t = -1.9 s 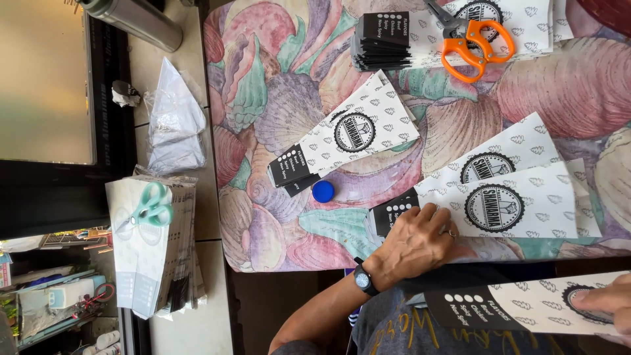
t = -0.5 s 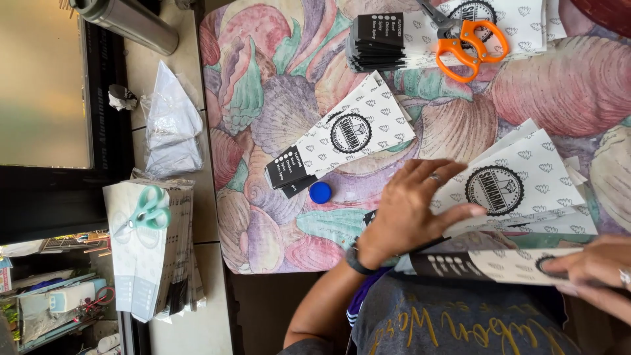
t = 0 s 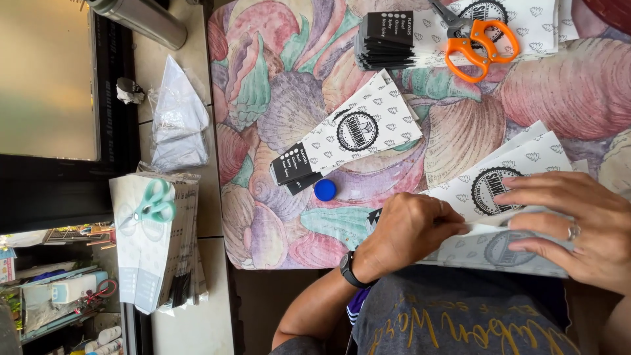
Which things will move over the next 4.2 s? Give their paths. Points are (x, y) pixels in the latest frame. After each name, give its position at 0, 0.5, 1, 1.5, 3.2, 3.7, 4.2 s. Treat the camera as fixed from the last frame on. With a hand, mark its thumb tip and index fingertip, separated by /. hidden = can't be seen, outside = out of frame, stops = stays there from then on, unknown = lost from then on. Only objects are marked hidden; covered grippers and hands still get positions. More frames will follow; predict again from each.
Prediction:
bunch of printed shawarma wrappers: (498, 247) (511, 259) (539, 314) (511, 260) hidden (535, 243) (609, 109)
printed shawarma paper wrapper: hidden hidden hidden hidden (503, 175) (489, 165) (481, 163)
left hand: (465, 227)/(460, 223) (444, 183)/(440, 180) (458, 201)/(450, 200) (474, 248)/(466, 241) (429, 173)/(426, 173) (462, 232)/(464, 212) (459, 215)/(457, 215)
right hand: (507, 245)/(509, 223) (538, 282)/(529, 277) (607, 330)/(619, 339) (518, 251)/(531, 251) unknown

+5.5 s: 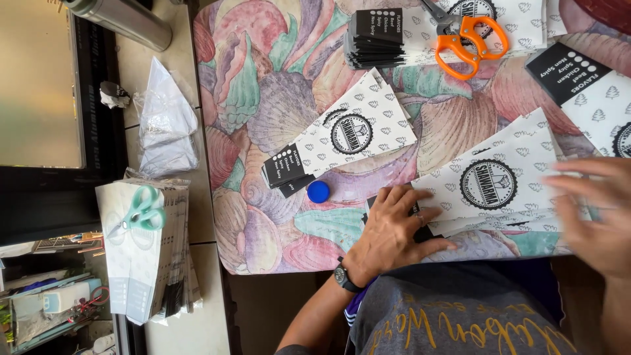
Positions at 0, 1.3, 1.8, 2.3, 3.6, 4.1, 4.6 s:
bunch of printed shawarma wrappers: (595, 104) (595, 104) (605, 115) (548, 164) (503, 224) (514, 239) (519, 245)
printed shawarma paper wrapper: (481, 185) (514, 201) (510, 207) (510, 207) (510, 207) (510, 207) hidden
printed shawarma paper wrapper: hidden hidden hidden hidden hidden (475, 167) (498, 198)
left hand: (456, 250)/(439, 210) (451, 218)/(439, 175) (457, 222)/(437, 198) (473, 219)/(459, 198) (452, 216)/(440, 211) (420, 170)/(411, 171) (412, 190)/(417, 191)
right hand: (554, 189)/(551, 181) (482, 221)/(480, 171) (600, 157)/(613, 148) (579, 208)/(568, 200) (490, 209)/(508, 204) unknown

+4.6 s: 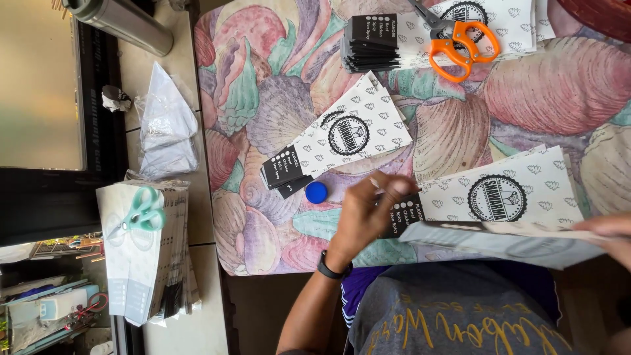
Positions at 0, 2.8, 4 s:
bunch of printed shawarma wrappers: (513, 242) (516, 211) hidden
left hand: (406, 186)/(411, 188) (409, 230)/(396, 226) (431, 252)/(429, 177)
right hand: (596, 240)/(594, 230) (571, 219)/(553, 194) (499, 265)/(461, 173)

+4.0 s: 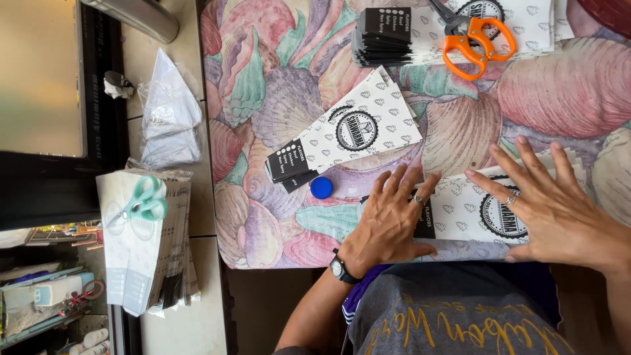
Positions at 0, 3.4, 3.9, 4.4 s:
printed shawarma paper wrapper: hidden (487, 173) (472, 172) (479, 181)
left hand: (437, 250)/(439, 174) (473, 195)/(474, 192) (450, 202)/(452, 201) (463, 217)/(466, 213)

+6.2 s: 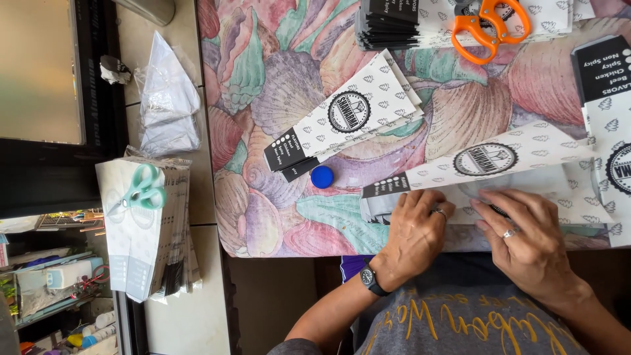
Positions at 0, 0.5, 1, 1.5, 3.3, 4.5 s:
bunch of printed shawarma wrappers: (608, 128) (608, 128) (608, 128) (630, 130) (596, 185) (515, 218)
printed shawarma paper wrapper: (481, 166) (504, 190) (504, 184) (495, 164) stops
left hand: (437, 211)/(449, 207) (431, 208)/(408, 225) (395, 205)/(395, 201) (384, 230)/(375, 227) (504, 191)/(541, 176) (466, 191)/(445, 193)
right hand: (479, 216)/(475, 200) (486, 226)/(527, 244) (547, 214)/(564, 199) outside/(629, 212) (624, 180)/(609, 149) (524, 213)/(518, 204)

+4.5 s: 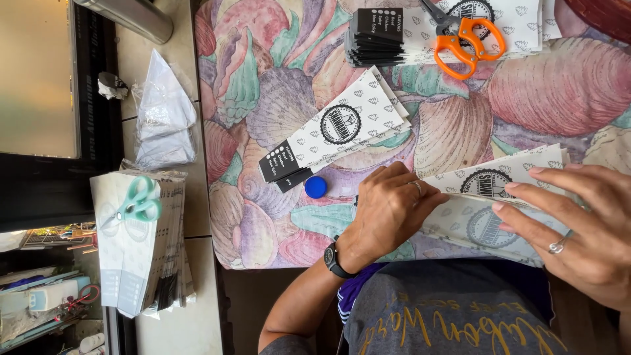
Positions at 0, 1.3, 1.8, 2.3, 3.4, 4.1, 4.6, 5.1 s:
bunch of printed shawarma wrappers: (488, 219) (498, 254) hidden hidden (582, 140) stops
printed shawarma paper wrapper: hidden (479, 172) (480, 199) (485, 208) (501, 194) (492, 195) stops
left hand: (448, 197)/(429, 200) (408, 162)/(403, 165) (415, 198)/(427, 180) (421, 221)/(424, 188) (416, 216)/(414, 178) (397, 232)/(397, 170) (433, 232)/(453, 171) (453, 219)/(449, 174)
right hand: (501, 216)/(494, 207) (506, 291)/(504, 270) unknown

